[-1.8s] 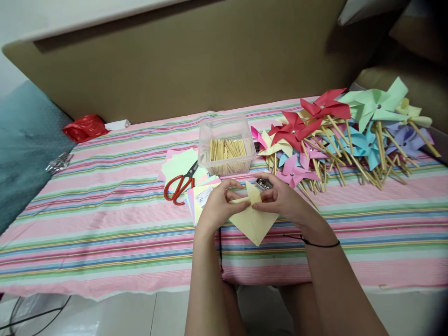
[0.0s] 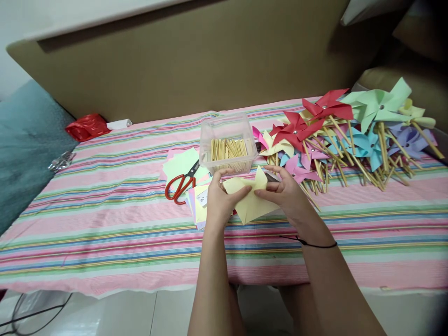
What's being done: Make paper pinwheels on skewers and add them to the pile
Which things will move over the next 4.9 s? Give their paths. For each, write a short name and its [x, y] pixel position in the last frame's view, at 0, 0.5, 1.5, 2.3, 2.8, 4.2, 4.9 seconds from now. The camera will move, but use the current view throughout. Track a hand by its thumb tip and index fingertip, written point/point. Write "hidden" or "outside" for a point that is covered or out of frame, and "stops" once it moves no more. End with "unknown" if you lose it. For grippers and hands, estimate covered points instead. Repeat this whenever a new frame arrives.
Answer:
pale yellow paper pinwheel: [251, 198] [252, 197] [252, 197] [251, 192] [251, 193] [257, 187] [256, 186]
right hand: [255, 190]/[264, 168] [255, 188]/[264, 167] [254, 189]/[263, 167] [253, 186]/[266, 168] [253, 187]/[265, 169] [259, 182]/[273, 167] [259, 181]/[274, 166]

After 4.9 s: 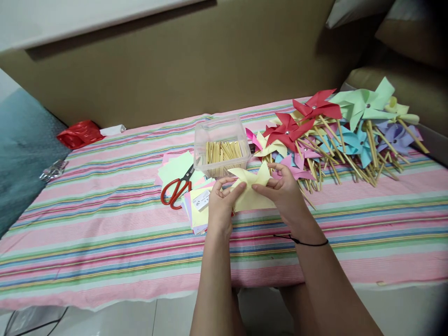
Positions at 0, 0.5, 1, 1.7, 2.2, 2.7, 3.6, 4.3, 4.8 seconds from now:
pale yellow paper pinwheel: [250, 189] [251, 187] [251, 187] [251, 189] [251, 187] [251, 188] [251, 190] [237, 190] [225, 181]
left hand: [247, 182]/[234, 182] [246, 185]/[241, 184] [250, 184]/[231, 186] [251, 185]/[229, 185] [251, 185]/[228, 184] [250, 185]/[227, 183] [250, 188]/[227, 182] [235, 183]/[216, 182] [220, 178]/[205, 185]
right hand: [253, 184]/[268, 168] [254, 182]/[270, 167] [253, 183]/[270, 166] [251, 185]/[267, 168] [251, 185]/[267, 167] [251, 185]/[266, 167] [253, 188]/[266, 167] [263, 173]/[267, 160] [236, 195]/[233, 189]

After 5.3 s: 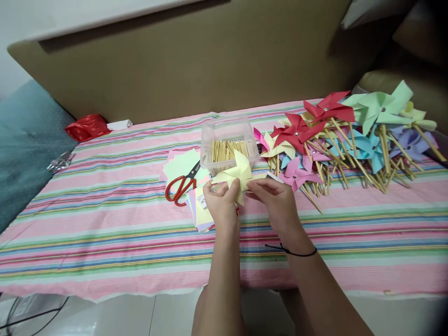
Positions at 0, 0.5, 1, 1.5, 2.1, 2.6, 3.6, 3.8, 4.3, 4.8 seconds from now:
pale yellow paper pinwheel: [238, 177] [243, 175] [247, 175] [250, 175] [251, 176] [252, 176] [257, 197] [251, 190] [252, 188] [226, 183]
left hand: [239, 178]/[216, 180] [244, 178]/[221, 180] [248, 178]/[224, 179] [248, 179]/[225, 180] [250, 180]/[226, 180] [252, 179]/[225, 179] [257, 196]/[233, 182] [251, 190]/[227, 181] [251, 189]/[225, 180] [224, 183]/[200, 181]
right hand: [249, 184]/[248, 184] [248, 181]/[251, 183] [252, 180]/[264, 180] [253, 179]/[276, 163] [254, 180]/[276, 160] [255, 180]/[275, 162] [257, 197]/[265, 173] [253, 190]/[265, 168] [253, 190]/[267, 165] [262, 184]/[262, 183]

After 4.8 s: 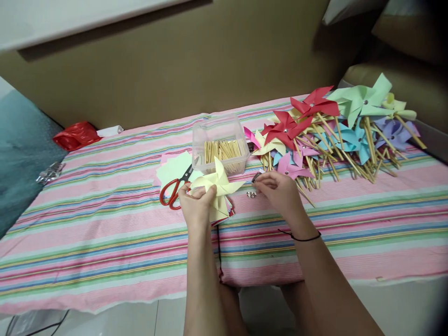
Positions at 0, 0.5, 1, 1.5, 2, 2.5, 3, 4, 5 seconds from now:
pale yellow paper pinwheel: [218, 185] [218, 185] [220, 186] [214, 186] [215, 186] [217, 185] [220, 184] [233, 184] [232, 183]
small metal thumbtack: hidden hidden hidden hidden hidden [250, 183] [253, 181] [238, 187] hidden
left hand: [216, 185]/[193, 184] [216, 184]/[193, 184] [217, 185]/[194, 184] [210, 185]/[187, 184] [211, 184]/[188, 184] [213, 185]/[190, 185] [216, 184]/[192, 184] [233, 187]/[209, 181] [237, 189]/[212, 182]
right hand: [254, 183]/[254, 182] [252, 190]/[248, 195] [253, 188]/[250, 192] [255, 202]/[253, 210] [254, 208]/[249, 211] [251, 181]/[256, 177] [255, 177]/[256, 180] [241, 186]/[241, 186] [240, 190]/[240, 190]

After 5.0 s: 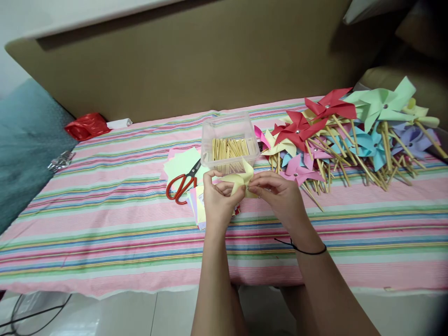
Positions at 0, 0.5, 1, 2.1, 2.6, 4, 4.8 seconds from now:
pale yellow paper pinwheel: [242, 180] [242, 180] [242, 180] [247, 178] [251, 181] [252, 187] [254, 184]
right hand: [249, 187]/[250, 187] [250, 187]/[250, 187] [250, 187]/[250, 187] [250, 185]/[252, 184] [251, 186]/[270, 158] [251, 185]/[273, 155] [253, 187]/[274, 154]

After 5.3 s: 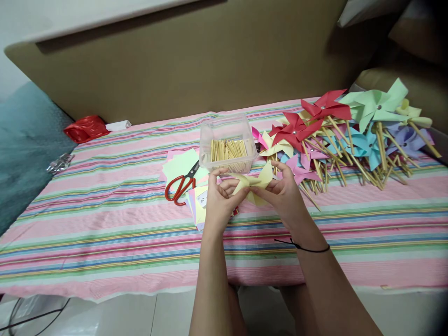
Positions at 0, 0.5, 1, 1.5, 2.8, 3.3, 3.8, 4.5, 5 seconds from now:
pale yellow paper pinwheel: [253, 185] [251, 188] [256, 194] [254, 195] [182, 194] [186, 196] [182, 193] [220, 191] [220, 202]
bamboo skewer: hidden hidden hidden hidden hidden hidden hidden [241, 185] [237, 193]
left hand: [250, 186]/[228, 172] [250, 188]/[227, 175] [256, 195]/[233, 176] [256, 197]/[236, 178] [172, 191]/[163, 183] [174, 192]/[165, 184] [172, 190]/[163, 183] [218, 187]/[207, 167] [222, 188]/[207, 165]
right hand: [253, 186]/[268, 163] [256, 178]/[269, 159] [256, 178]/[268, 161] [254, 180]/[266, 164] [210, 156]/[216, 156] [210, 156]/[215, 155] unknown

